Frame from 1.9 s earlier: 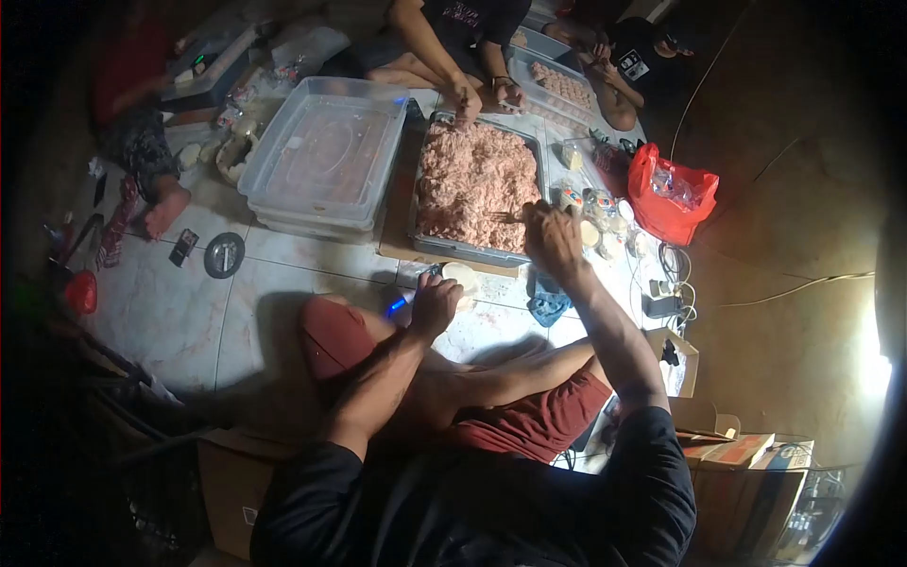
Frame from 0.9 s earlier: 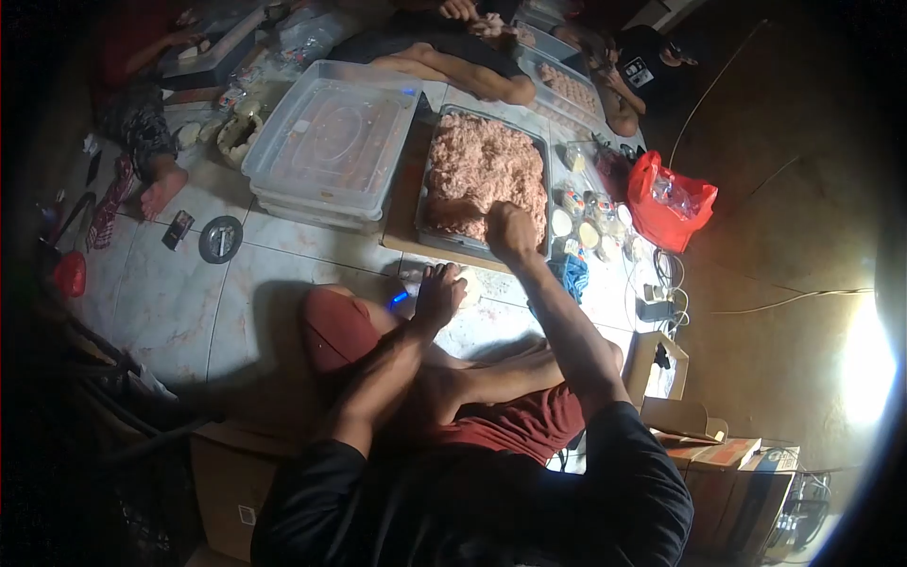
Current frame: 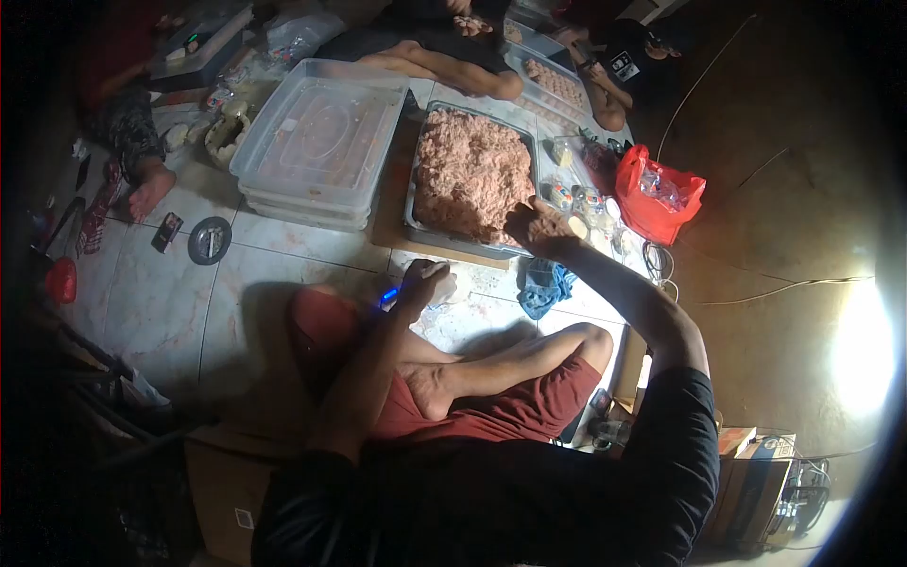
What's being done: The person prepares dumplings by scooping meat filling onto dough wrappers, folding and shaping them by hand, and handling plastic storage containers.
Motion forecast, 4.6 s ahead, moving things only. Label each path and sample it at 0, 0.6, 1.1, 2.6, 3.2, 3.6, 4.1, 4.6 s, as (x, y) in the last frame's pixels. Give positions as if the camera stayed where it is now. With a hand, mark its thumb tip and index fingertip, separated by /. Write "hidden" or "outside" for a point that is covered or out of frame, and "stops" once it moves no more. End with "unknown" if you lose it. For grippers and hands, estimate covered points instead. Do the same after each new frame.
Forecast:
metal fork: (507, 227) (493, 223) (528, 221) (520, 254) (517, 248) (485, 292) (491, 269) (502, 290)
dumpling (round wrapper with filling): hidden (448, 282) (472, 239) (436, 276) (443, 268) (444, 272) (476, 295) (471, 273)
left hand: (448, 269)/(440, 268) (455, 281)/(454, 283) (427, 209)/(477, 217) (410, 245)/(445, 254) (406, 239)/(452, 243) (408, 242)/(451, 248) (457, 252)/(479, 255) (498, 286)/(479, 270)
right hand: (510, 230)/(509, 231) (513, 218)/(514, 219) (540, 243)/(538, 239) (539, 269)/(531, 252) (529, 267)/(524, 255) (507, 306)/(498, 297) (489, 296)/(485, 293) (510, 307)/(502, 315)

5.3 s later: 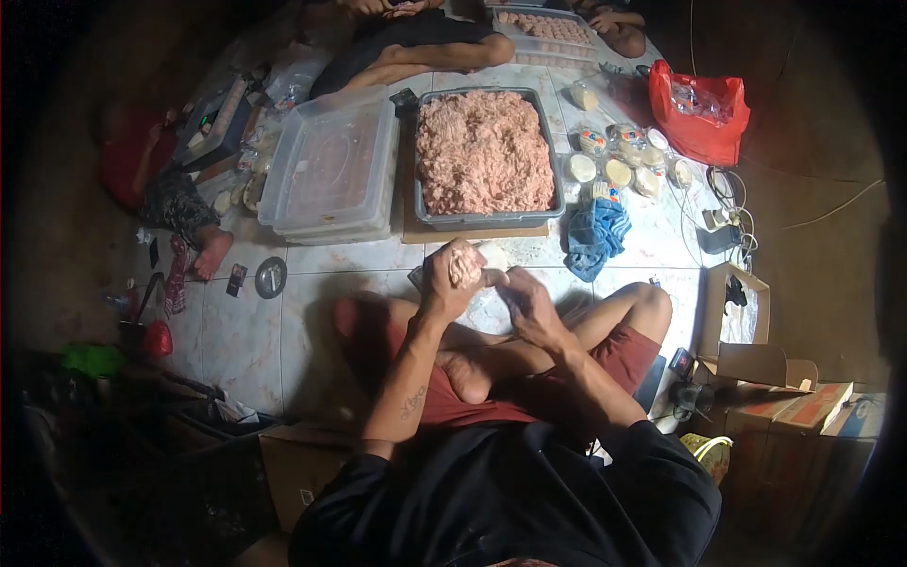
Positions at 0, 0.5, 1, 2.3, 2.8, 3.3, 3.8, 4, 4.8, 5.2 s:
metal fork: (495, 278) (491, 281) (489, 283) (493, 273) (490, 270) (546, 229) (534, 234) (535, 237) stops
dumpling (round wrapper with filling): (462, 264) (461, 264) (468, 262) (476, 260) (474, 259) (411, 257) (417, 273) (427, 283) (407, 259) (411, 258)
left hand: (491, 279)/(476, 255) (492, 269)/(472, 252) (507, 276)/(478, 257) (498, 272)/(480, 256) (495, 271)/(477, 252) (433, 270)/(417, 249) (432, 273)/(419, 261) (438, 292)/(433, 277) (416, 262)/(411, 247) (419, 264)/(414, 246)
right hand: (502, 286)/(494, 283) (495, 293)/(488, 287) (487, 296)/(479, 287) (518, 277)/(522, 277) (514, 284)/(515, 283) (548, 244)/(550, 246) (552, 249)/(552, 251) stops

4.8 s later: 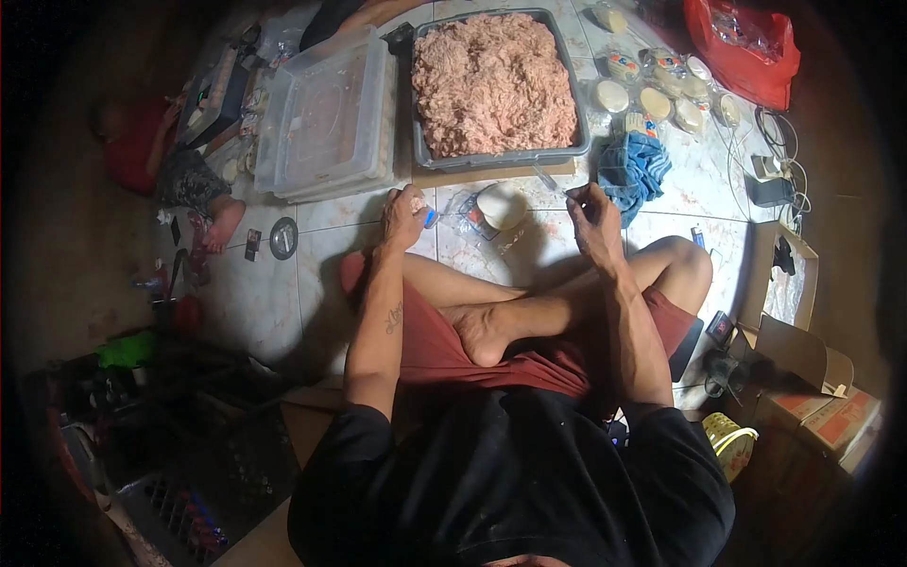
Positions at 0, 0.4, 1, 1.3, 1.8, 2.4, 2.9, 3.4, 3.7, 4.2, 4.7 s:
metal fork: (556, 187) (556, 187) (558, 187) (553, 169) (542, 65) (496, 88) (514, 124) (510, 80) (524, 76) (496, 119) (511, 130)
left hand: (424, 210)/(417, 195) (428, 213)/(420, 193) (420, 205)/(392, 182) (501, 221)/(505, 200) (491, 212)/(489, 209) (508, 222)/(500, 214) (507, 222)/(500, 207) (514, 228)/(499, 221) (502, 208)/(492, 203) (481, 189)/(478, 196) (504, 202)/(507, 205)

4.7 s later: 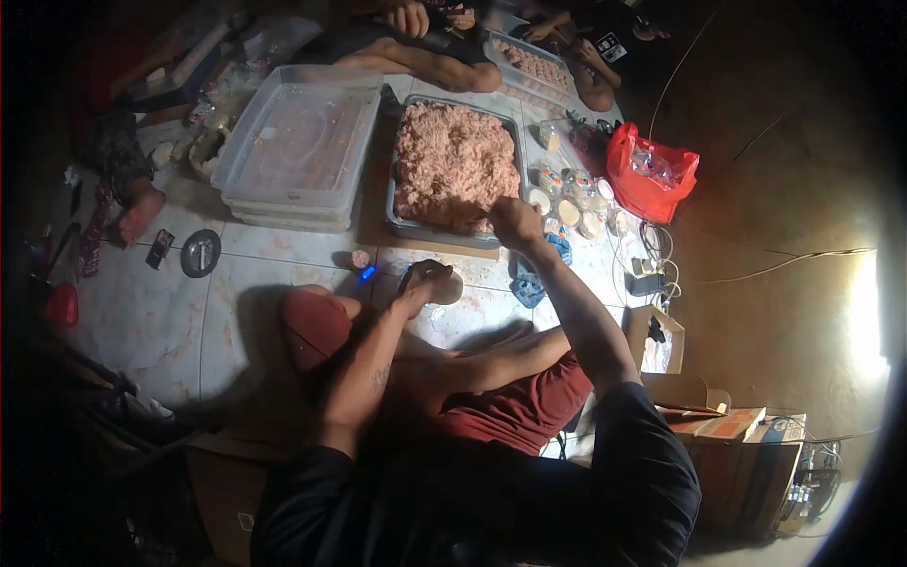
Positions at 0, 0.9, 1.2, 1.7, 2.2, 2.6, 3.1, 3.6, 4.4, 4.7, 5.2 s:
metal fork: (480, 213) (463, 280) (519, 241) (467, 235) (464, 282) (469, 300) (494, 268) (483, 289) (496, 290) (490, 298) (485, 291)
dumpling (round wrapper with filling): (445, 286) (425, 268) (406, 261) (432, 272) (428, 286) (429, 290) (472, 301) (449, 276) (458, 284) (464, 280) (460, 260)
left hand: (449, 272)/(446, 275) (397, 235)/(430, 236) (394, 230)/(404, 235) (395, 237)/(445, 246) (400, 244)/(452, 261) (404, 252)/(443, 265) (473, 314)/(482, 288) (481, 295)/(470, 280) (490, 299)/(470, 273) (501, 293)/(475, 273) (500, 274)/(469, 258)
right hand: (496, 213)/(496, 217) (492, 303)/(481, 288) (536, 250)/(531, 245) (498, 245)/(490, 240) (493, 290)/(477, 279) (490, 304)/(486, 301) (497, 290)/(491, 282) (492, 305)/(485, 310) (508, 313)/(499, 309) (496, 315)/(487, 306) (499, 313)/(491, 304)

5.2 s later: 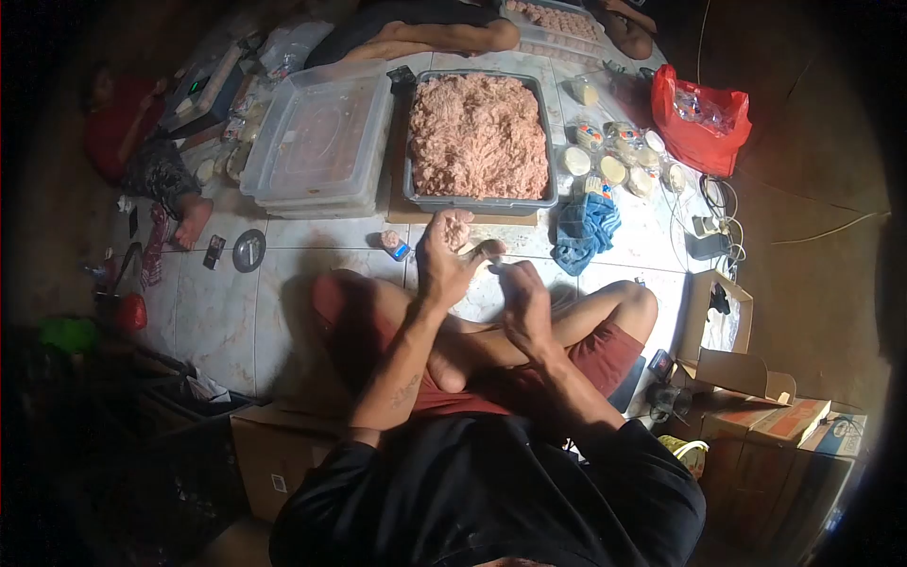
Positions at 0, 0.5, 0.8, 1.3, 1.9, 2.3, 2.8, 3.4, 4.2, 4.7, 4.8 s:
metal fork: (492, 261) (491, 283) (519, 270) (500, 266) (485, 269) (512, 255) (513, 240) (473, 178) (506, 178) (527, 179) (527, 179)
dumpling (round wrapper with filling): (390, 240) (390, 240) (390, 240) (390, 240) (390, 240) (390, 240) (390, 240) (390, 240) (381, 231) (375, 226) (388, 238)
dumpling (round wrapper with filling): (455, 231) (444, 257) (448, 259) (463, 265) (461, 256) (449, 259) (432, 252) (348, 233) hidden hidden hidden
left hand: (500, 242)/(466, 227) (486, 279)/(463, 254) (484, 272)/(458, 248) (497, 273)/(477, 259) (486, 263)/(464, 241) (484, 275)/(468, 246) (465, 266)/(445, 232) (338, 214)/(347, 223) (327, 209)/(349, 214) (326, 212)/(363, 217) (330, 210)/(372, 215)
right hand: (508, 284)/(499, 275) (500, 298)/(491, 292) (524, 288)/(521, 273) (524, 285)/(525, 287) (509, 284)/(510, 286) (529, 282)/(532, 286) (524, 254)/(524, 258) (444, 199)/(444, 189) (318, 170)/(318, 160) (325, 185)/(330, 178) (362, 227)/(361, 208)

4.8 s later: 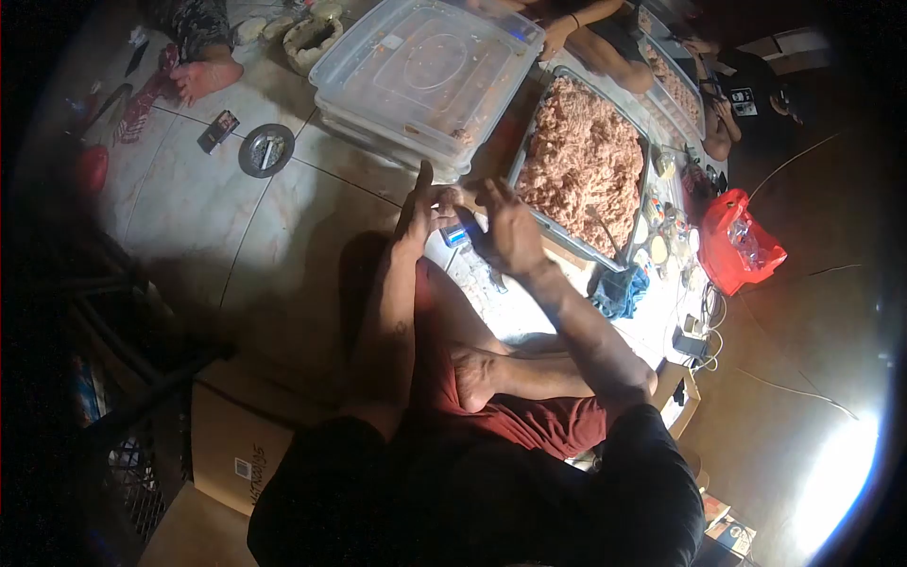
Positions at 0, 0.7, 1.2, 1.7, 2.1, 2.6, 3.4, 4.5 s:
dumpling (round wrapper with filling): (445, 213) (445, 213) (445, 213) (454, 211) (457, 179) (462, 132) (470, 126) (470, 126)
left hand: (422, 164)/(457, 190) (398, 167)/(401, 173) (407, 174)/(407, 176) (408, 173)/(409, 174) (413, 172)/(415, 175) (413, 168)/(415, 173) (537, 286)/(540, 266) (534, 283)/(529, 273)
right hand: (465, 212)/(471, 187) (459, 236)/(470, 195) (513, 306)/(523, 282) (444, 233)/(452, 194) (482, 139)/(470, 116) (458, 122)/(450, 115) (606, 219)/(608, 227) (616, 234)/(614, 234)

